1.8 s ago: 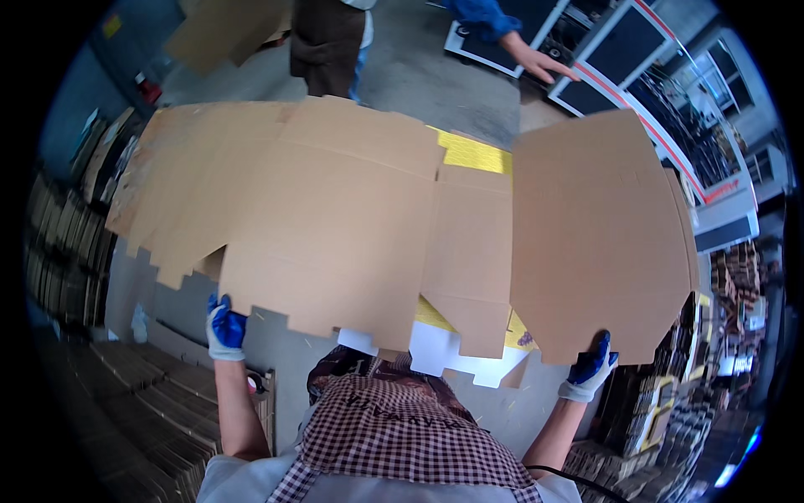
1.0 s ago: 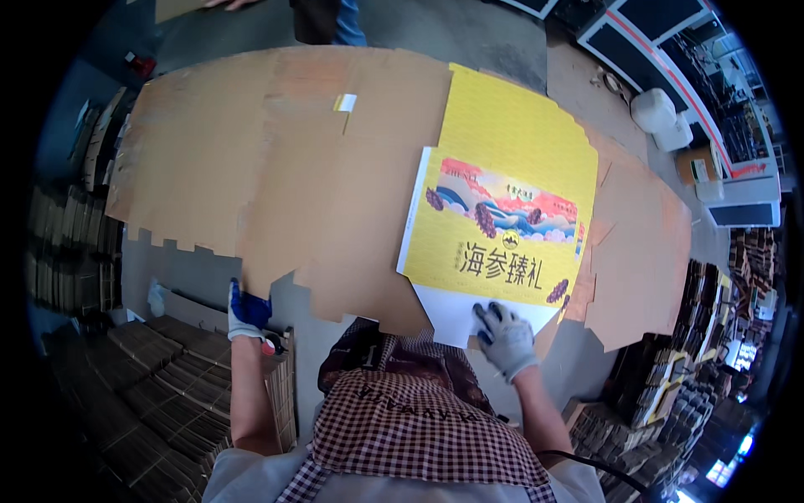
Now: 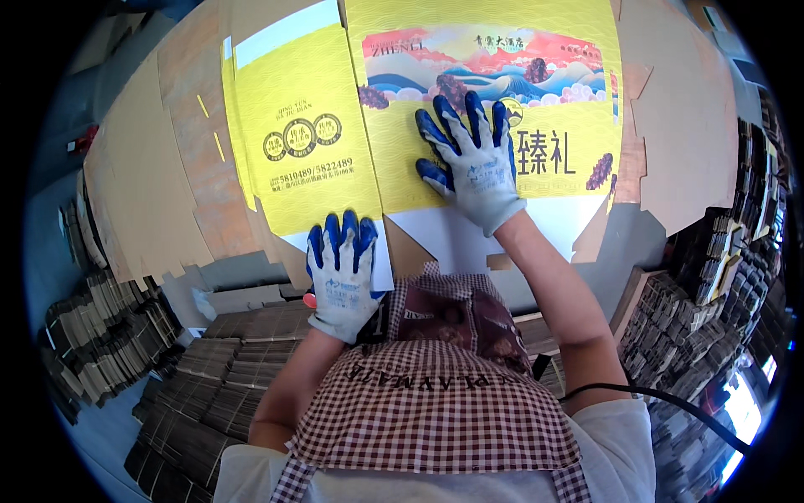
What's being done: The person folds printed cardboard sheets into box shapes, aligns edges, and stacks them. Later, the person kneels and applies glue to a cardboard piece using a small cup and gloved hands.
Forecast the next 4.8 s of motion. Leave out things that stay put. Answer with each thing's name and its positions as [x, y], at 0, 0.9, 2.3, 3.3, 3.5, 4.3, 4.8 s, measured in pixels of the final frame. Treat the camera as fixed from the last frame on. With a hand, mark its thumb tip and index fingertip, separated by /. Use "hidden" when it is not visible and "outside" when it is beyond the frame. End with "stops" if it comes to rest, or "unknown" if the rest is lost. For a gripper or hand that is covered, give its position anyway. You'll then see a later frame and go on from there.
yellow printed cardboard box blank: [421, 119] [432, 75] [410, 64] [422, 127] [425, 125] [406, 118] [415, 108]
left hand: [387, 272]/[368, 223] [344, 20]/[329, 12] [347, 9]/[329, 9] outside outside outside outside
right hand: [425, 166]/[423, 119] outside outside [440, 1]/outside outside outside outside

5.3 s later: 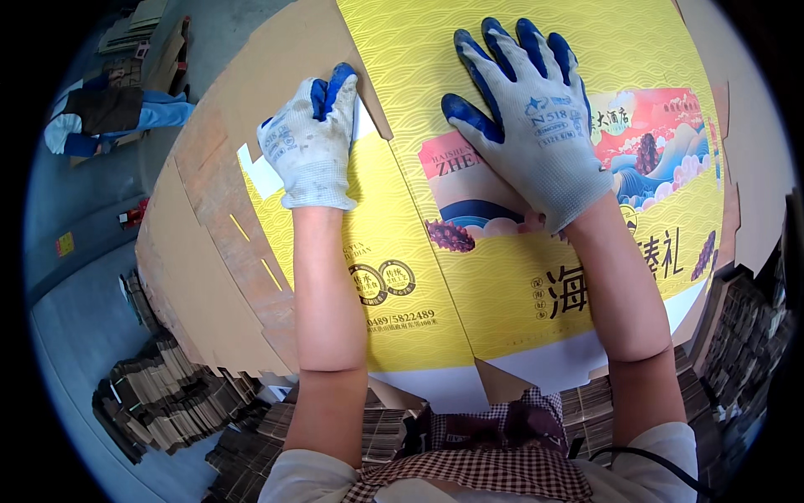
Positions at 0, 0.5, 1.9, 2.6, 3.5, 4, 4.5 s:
yellow printed cardboard box blank: [465, 189] [466, 196] [484, 170] [480, 176] [471, 205] [460, 225] [483, 210]
left hand: [348, 73]/[326, 111] [355, 76]/[331, 109] [376, 111]/[360, 107] [365, 95]/[352, 106] [348, 77]/[343, 84] [313, 68]/[319, 61] [344, 80]/[345, 84]
right hand: [458, 102]/[462, 35] [457, 105]/[464, 41] [375, 3]/outside [362, 2]/outside [432, 65]/[435, 13] [461, 115]/[469, 60] [433, 192]/[406, 149]

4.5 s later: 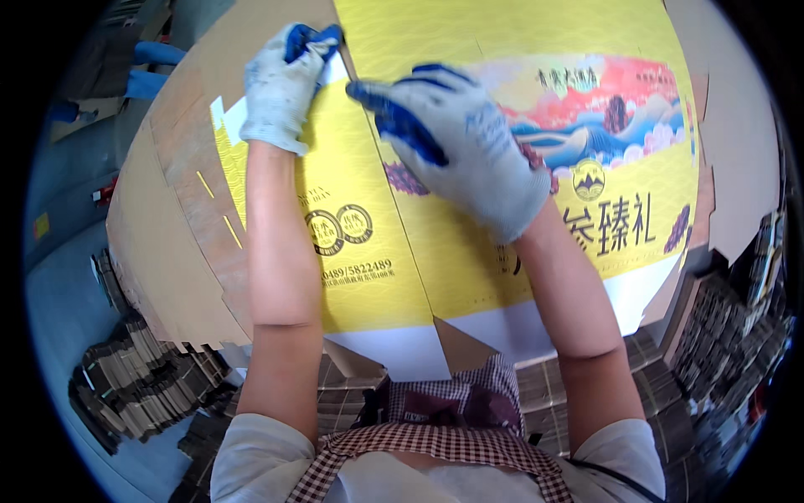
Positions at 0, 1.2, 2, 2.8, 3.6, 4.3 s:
yellow printed cardboard box blank: [446, 170] [467, 91] [469, 92] [494, 71] [373, 206] [373, 206]
die-cut cardboard sheet with yellow picture panel: [741, 157] [741, 157] [741, 157] [733, 118] [655, 97] [604, 123]
left hand: [317, 42]/[318, 46] [288, 171]/[251, 174] [311, 173]/[260, 161] [450, 159]/[417, 110] [407, 220]/[407, 171] [376, 236]/[403, 225]
right hand: [392, 137]/[366, 92] [636, 166]/[649, 164] [612, 166]/[642, 163] [701, 184]/[695, 183] [697, 166]/[692, 161] [763, 246]/[753, 253]

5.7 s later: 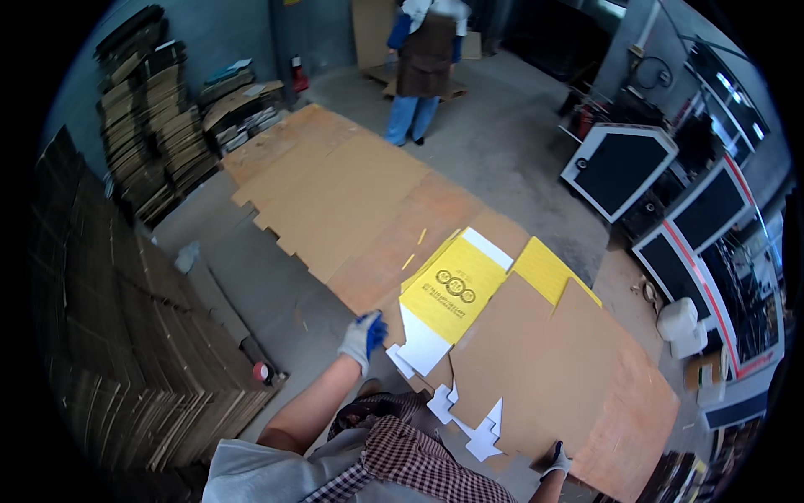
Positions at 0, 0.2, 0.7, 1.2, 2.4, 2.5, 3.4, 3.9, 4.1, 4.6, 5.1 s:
die-cut cardboard sheet with yellow picture panel: [534, 371] [540, 373] [588, 394] [543, 384] [566, 328] [566, 328] [561, 329] [559, 341] stops
die-cut cardboard sheet with yellow side panel: [333, 201] [332, 197] [340, 208] [323, 184] [459, 238] [464, 232] [466, 231] [509, 211] [510, 221] [520, 219] [524, 218]
left hand: [375, 311]/[380, 317] [321, 278]/[317, 286] [315, 266]/[312, 264] [310, 240]/[318, 233] [409, 311]/[414, 309] [410, 312]/[415, 310] [515, 353]/[530, 337] [524, 255]/[538, 235] [520, 270]/[534, 253] [531, 271]/[547, 255] [536, 274]/[555, 261]
right hand: [556, 441]/[552, 446] [570, 444]/[556, 443] [616, 463]/[620, 470] [611, 449]/[621, 446] [436, 315]/[436, 307] [436, 313]/[436, 307] [420, 336]/[422, 325] [429, 345]/[433, 329] [429, 345]/[433, 332] [431, 344]/[438, 330] [435, 344]/[440, 332]

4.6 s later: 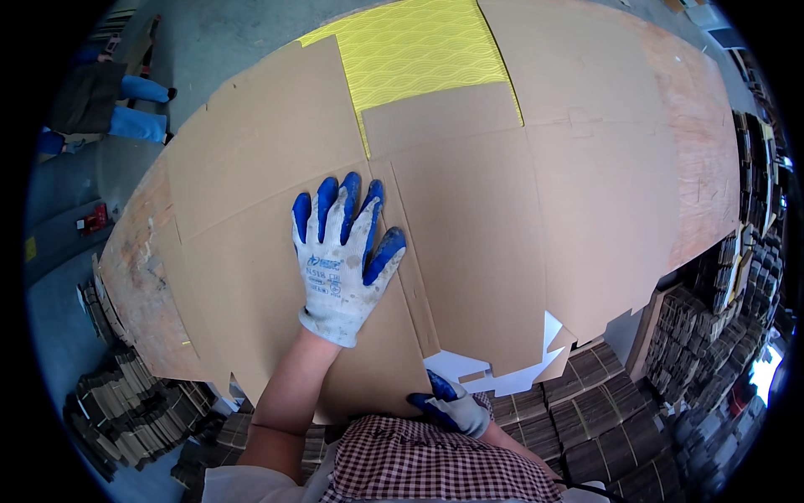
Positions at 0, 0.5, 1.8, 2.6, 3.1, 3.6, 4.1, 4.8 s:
die-cut cardboard sheet with yellow picture panel: [540, 195] [540, 195] [540, 195] [540, 195] [540, 195] [568, 149] [562, 146] [600, 196]
die-cut cardboard sheet with yellow side panel: [283, 233] [278, 228] [369, 258] [359, 243] [331, 226] [350, 188] [311, 208] [367, 242]
left hand: [392, 236]/[379, 188] [403, 231]/[398, 182] [417, 195]/[403, 165] [426, 184]/[410, 154] [453, 304]/[449, 271] [382, 304]/[346, 285] [287, 321]/[288, 313] [289, 349]/[296, 337]
right hand: [418, 401]/[409, 369] [421, 397]/[413, 365] [452, 351]/[436, 354] [450, 336]/[437, 338] [440, 334]/[431, 338] [636, 243]/[631, 247] [631, 227]/[623, 218] [672, 289]/[680, 269]

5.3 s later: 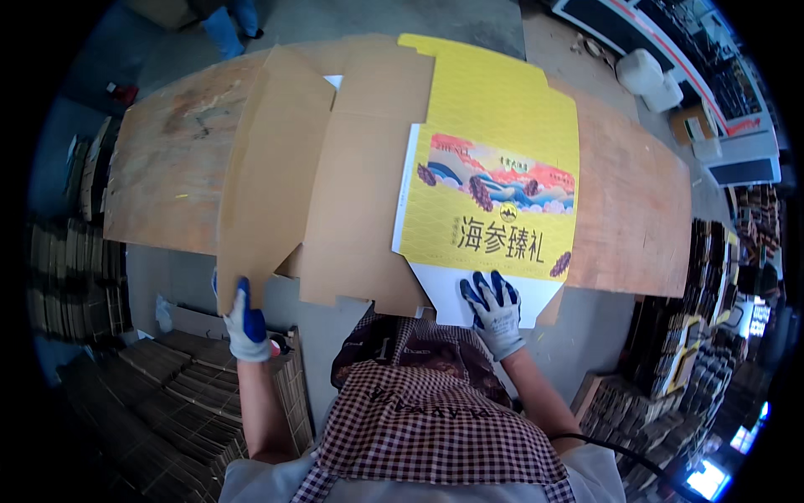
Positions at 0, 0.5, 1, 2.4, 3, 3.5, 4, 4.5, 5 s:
die-cut cardboard sheet with yellow picture panel: [496, 195] [486, 192] [489, 188] [488, 196] [493, 187] [500, 178] [481, 196] [478, 202] hidden
die-cut cardboard sheet with yellow side panel: [314, 189] [343, 177] [337, 171] [333, 173] [332, 167] [332, 164] [340, 150] [347, 151] [351, 150]
left hand: [243, 287]/[229, 261] [375, 302]/[373, 262] [379, 307]/[373, 261] [378, 311]/[383, 277] [378, 314]/[385, 278] [364, 257]/[361, 224] [377, 197]/[375, 173] [389, 89]/[388, 68] [398, 94]/[397, 74]
right hand: [476, 314]/[464, 292] [466, 322]/[454, 288] [465, 325]/[455, 290] [442, 327]/[450, 284] [450, 320]/[451, 283] [513, 194]/[552, 163] [558, 112]/[596, 119] [566, 115]/[610, 122] unknown

